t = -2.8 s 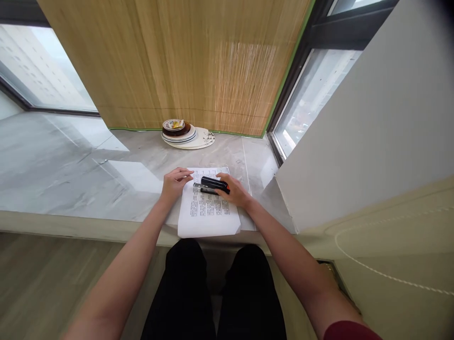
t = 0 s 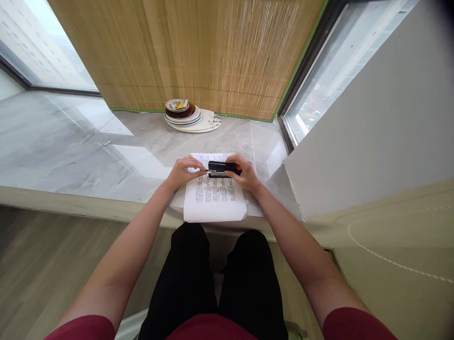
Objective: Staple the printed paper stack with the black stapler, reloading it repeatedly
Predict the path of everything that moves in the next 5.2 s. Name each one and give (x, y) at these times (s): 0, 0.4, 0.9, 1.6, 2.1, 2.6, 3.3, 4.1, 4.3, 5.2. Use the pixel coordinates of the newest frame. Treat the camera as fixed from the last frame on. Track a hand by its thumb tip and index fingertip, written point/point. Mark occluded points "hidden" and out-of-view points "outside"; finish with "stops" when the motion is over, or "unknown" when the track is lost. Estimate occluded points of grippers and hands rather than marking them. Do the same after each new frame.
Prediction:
black stapler: (223, 169) (226, 166) (224, 170) (223, 171) (223, 170) (224, 170) (222, 172) (219, 173) (219, 174) (249, 149)
left hand: (209, 174)/(206, 172) (208, 171)/(205, 169) (209, 175)/(206, 172) (210, 178)/(207, 176) (210, 179)/(207, 177) (208, 177)/(207, 174) (208, 178)/(206, 173) (206, 173)/(202, 167) (206, 174)/(203, 170) (229, 171)/(233, 168)
right hand: (225, 171)/(226, 164) (227, 169)/(229, 161) (225, 171)/(225, 164) (224, 172)/(224, 165) (225, 171)/(225, 165) (225, 171)/(226, 164) (223, 174)/(223, 167) (222, 173)/(221, 166) (222, 172)/(221, 165) (252, 152)/(253, 146)

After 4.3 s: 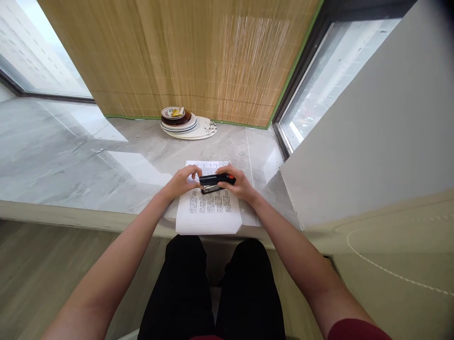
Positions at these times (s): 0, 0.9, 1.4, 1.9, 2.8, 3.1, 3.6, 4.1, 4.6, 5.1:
black stapler: (216, 182) (248, 157) (242, 154) (241, 165) (241, 169) (239, 170) (239, 170) (237, 170) (236, 169) (255, 160)
left hand: (202, 182)/(199, 178) (226, 179)/(230, 175) (226, 179)/(233, 175) (226, 180)/(235, 174) (227, 183)/(237, 178) stops
right hand: (219, 181)/(218, 173) (249, 159)/(249, 153) (245, 142)/(242, 147) (235, 147)/(240, 162) (235, 155)/(238, 166) (232, 154)/(235, 165) (231, 154)/(235, 165) (230, 156)/(234, 166) (228, 154)/(233, 165) (248, 164)/(254, 161)

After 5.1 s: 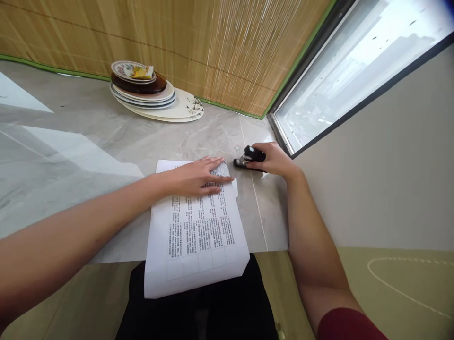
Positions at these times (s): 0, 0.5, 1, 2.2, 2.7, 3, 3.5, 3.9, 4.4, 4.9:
black stapler: (251, 158) (206, 180) (234, 183) (234, 183) (213, 180) (215, 162) (211, 171) (213, 165) (217, 161) (209, 166)
printed paper stack: (195, 224) (206, 212) stops
left hand: (218, 192)/(233, 181) (189, 123)/(178, 145) (148, 91)/(144, 126) (182, 114)/(169, 139) (200, 162)/(206, 162) (200, 164)/(202, 164) stops
right hand: (247, 164)/(254, 160) (203, 181)/(209, 180) (232, 156)/(239, 151) (213, 159)/(216, 146) (203, 178)/(213, 172) (216, 161)/(206, 149) (211, 172)/(198, 159) (215, 165)/(203, 151) (217, 162)/(205, 149) (212, 167)/(200, 152)

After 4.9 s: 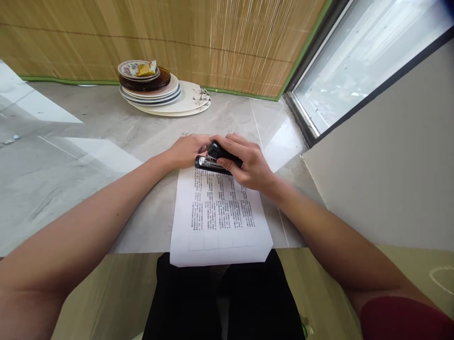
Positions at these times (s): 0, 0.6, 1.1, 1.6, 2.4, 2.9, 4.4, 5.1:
black stapler: (219, 158) (217, 167) (223, 168) (223, 168) (223, 168) (223, 157) (225, 132) (237, 127)
left hand: (212, 156)/(210, 154) (208, 153)/(213, 154) (212, 149)/(214, 154) (213, 145)/(213, 152) (213, 143)/(213, 150) (212, 142)/(211, 150) (211, 127)/(203, 143) (210, 122)/(209, 133)
right hand: (220, 158)/(206, 143) (215, 170)/(199, 157) (250, 165)/(268, 150) (245, 171)/(268, 153) (243, 157)/(264, 148) (225, 166)/(227, 159) (232, 141)/(214, 133) (238, 133)/(231, 118)

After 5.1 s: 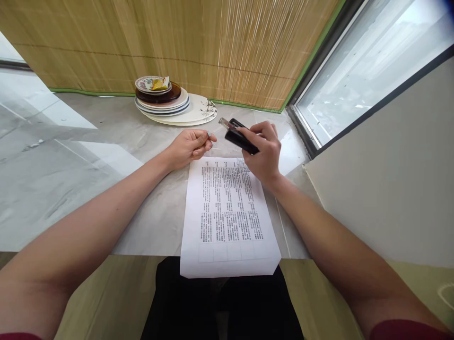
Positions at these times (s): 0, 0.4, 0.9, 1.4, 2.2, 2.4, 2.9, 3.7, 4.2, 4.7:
black stapler: (241, 137) (229, 171) (222, 185) (223, 185) (223, 185) (223, 185) (223, 185) (223, 185) (230, 155) (235, 145)
small strip of staples: (211, 138) (205, 129) (212, 141) (220, 155) (220, 158) hidden hidden hidden hidden (209, 137)
left hand: (216, 132)/(215, 142) (214, 126)/(210, 138) (215, 141)/(211, 151) (225, 159)/(223, 169) (224, 159)/(217, 170) (219, 142)/(213, 153) (186, 142)/(191, 139) (191, 141)/(197, 138) (199, 132)/(203, 135) (208, 133)/(208, 134)
right hand: (242, 143)/(236, 129) (234, 180)/(227, 167) (224, 177)/(222, 174) (222, 157)/(220, 157) (219, 161)/(223, 160) (236, 144)/(239, 146) (256, 145)/(252, 147) (233, 165)/(226, 163) (229, 159)/(225, 147) (235, 150)/(233, 138)

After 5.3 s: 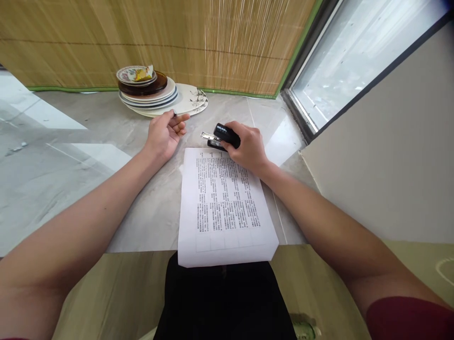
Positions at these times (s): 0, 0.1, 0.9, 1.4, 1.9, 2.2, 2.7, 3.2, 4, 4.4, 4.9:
black stapler: (224, 137) (225, 137) (223, 140) (222, 142) (222, 144) (225, 142) (236, 140) (222, 155) (218, 165) stops
printed paper stack: (224, 204) (224, 204) (224, 204) (224, 204) (224, 204) (224, 204) (224, 204) (224, 204) (224, 204) (224, 204) (170, 220)
small strip of staples: (175, 115) (180, 115) (207, 138) hidden hidden hidden hidden hidden hidden hidden hidden
left hand: (179, 107)/(178, 117) (181, 110)/(179, 115) (212, 140)/(209, 136) (214, 144)/(210, 142) (213, 146)/(209, 145) (215, 149)/(210, 148) (214, 148)/(210, 146) (217, 159)/(211, 144) (158, 94)/(174, 123) (134, 82)/(153, 118) (123, 76)/(132, 115)
right hand: (225, 143)/(221, 129) (224, 143)/(220, 128) (221, 145)/(219, 132) (221, 147)/(217, 135) (221, 147)/(216, 136) (222, 148)/(217, 133) (228, 147)/(226, 131) (218, 159)/(212, 147) (234, 130)/(233, 134) (215, 141)/(221, 130) (185, 144)/(185, 132)

